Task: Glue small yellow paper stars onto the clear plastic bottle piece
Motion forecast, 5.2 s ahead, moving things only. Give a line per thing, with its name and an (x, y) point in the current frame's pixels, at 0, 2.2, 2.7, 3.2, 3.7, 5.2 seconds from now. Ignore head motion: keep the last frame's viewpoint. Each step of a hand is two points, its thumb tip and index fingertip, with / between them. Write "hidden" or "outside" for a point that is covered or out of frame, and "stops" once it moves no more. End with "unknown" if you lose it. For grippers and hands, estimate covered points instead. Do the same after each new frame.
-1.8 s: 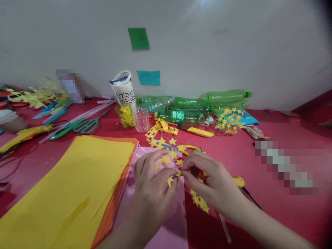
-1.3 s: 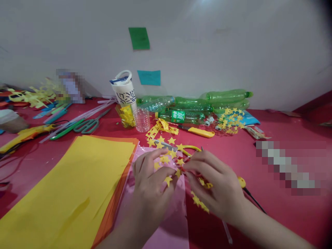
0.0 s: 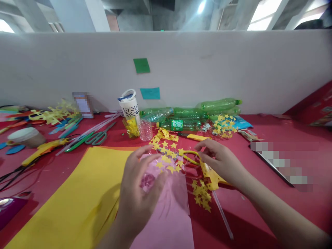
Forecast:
clear plastic bottle piece with yellow stars: (164, 160) (172, 154) (168, 151) (160, 152) (164, 156) (162, 154)
left hand: (161, 171)/(161, 157) (178, 180)/(176, 165) (172, 175)/(171, 165) (164, 170)/(161, 169) (168, 175)/(167, 174) (167, 173)/(165, 174)

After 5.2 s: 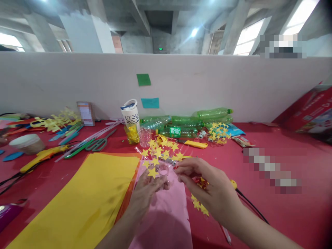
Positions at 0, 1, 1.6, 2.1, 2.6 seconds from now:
clear plastic bottle piece with yellow stars: (161, 158) (165, 163) stops
left hand: (166, 175)/(165, 177) (173, 179)/(165, 180) (170, 180)/(166, 183) (170, 179)/(165, 185) (168, 177)/(166, 173)
right hand: (185, 177)/(178, 170) (182, 183)/(179, 189) (182, 182)/(174, 179) (181, 185)/(178, 188) (182, 181)/(176, 170)

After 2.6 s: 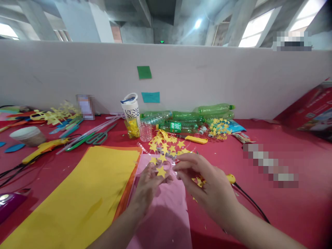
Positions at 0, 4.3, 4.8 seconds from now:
right hand: (182, 174)/(177, 162) (173, 183)/(170, 189) (176, 182)/(168, 179)

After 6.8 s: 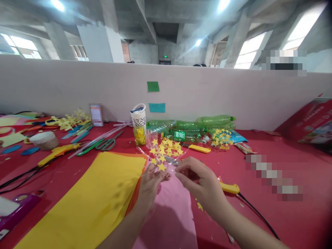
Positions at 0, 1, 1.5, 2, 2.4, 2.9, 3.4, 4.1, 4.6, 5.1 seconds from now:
left hand: (166, 170)/(161, 169) (172, 173)/(167, 176) (172, 172)/(166, 174) (170, 174)/(164, 175) (171, 173)/(165, 175) (171, 173)/(164, 174) (170, 172)/(166, 172) (168, 175)/(165, 175) (168, 174)/(165, 172) (171, 170)/(168, 175)
right hand: (178, 175)/(177, 177) (184, 174)/(178, 170) (183, 176)/(180, 176) (182, 176)/(179, 174) (182, 176)/(179, 177) (185, 179)/(179, 178) (185, 178)/(178, 170) (201, 170)/(196, 168) (201, 159)/(198, 160) (198, 173)/(197, 179)

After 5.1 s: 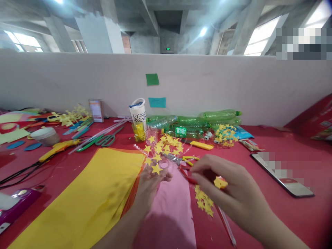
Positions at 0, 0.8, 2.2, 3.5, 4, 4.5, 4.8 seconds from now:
clear plastic bottle piece with yellow stars: (162, 154) (165, 151) (171, 154) stops
yellow hot glue gun: (219, 182) (219, 182) (219, 182) (217, 182) (226, 168) (229, 208) (230, 209)
small yellow paper star: hidden hidden hidden (196, 188) (183, 178) stops
left hand: (169, 169)/(166, 173) (171, 169)/(169, 166) (140, 156)/(138, 149) (194, 193)/(194, 202) (182, 182)/(181, 190) (179, 182)/(180, 189) (180, 184)/(180, 193)
right hand: (197, 174)/(196, 181) (194, 157)/(192, 154) (212, 173)/(209, 174) (234, 192)/(221, 180) (227, 179)/(225, 171) (224, 224)/(217, 201) (224, 222)/(218, 201)

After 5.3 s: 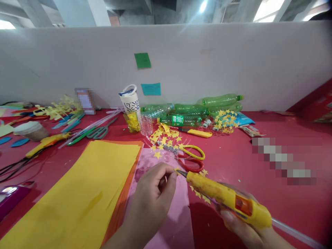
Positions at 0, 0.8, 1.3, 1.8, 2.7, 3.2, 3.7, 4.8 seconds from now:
yellow hot glue gun: (228, 197) (227, 197) (223, 162) (212, 169) (211, 159) stops
small yellow paper star: (177, 171) (177, 171) (178, 170) (188, 181) (179, 160) (169, 163) (167, 162) (167, 161)
left hand: (174, 175)/(176, 183) (173, 174)/(175, 183) (174, 172)/(177, 180) (187, 180)/(186, 192) (159, 163)/(162, 154) (159, 161)/(165, 156) (162, 162)/(167, 158) (163, 162)/(167, 160)
right hand: (222, 213)/(214, 190) (219, 209)/(212, 192) (222, 173)/(220, 169) (219, 168)/(211, 164) (188, 160)/(183, 165) (177, 166)/(172, 167) (173, 162)/(173, 165) (174, 167)/(168, 168)

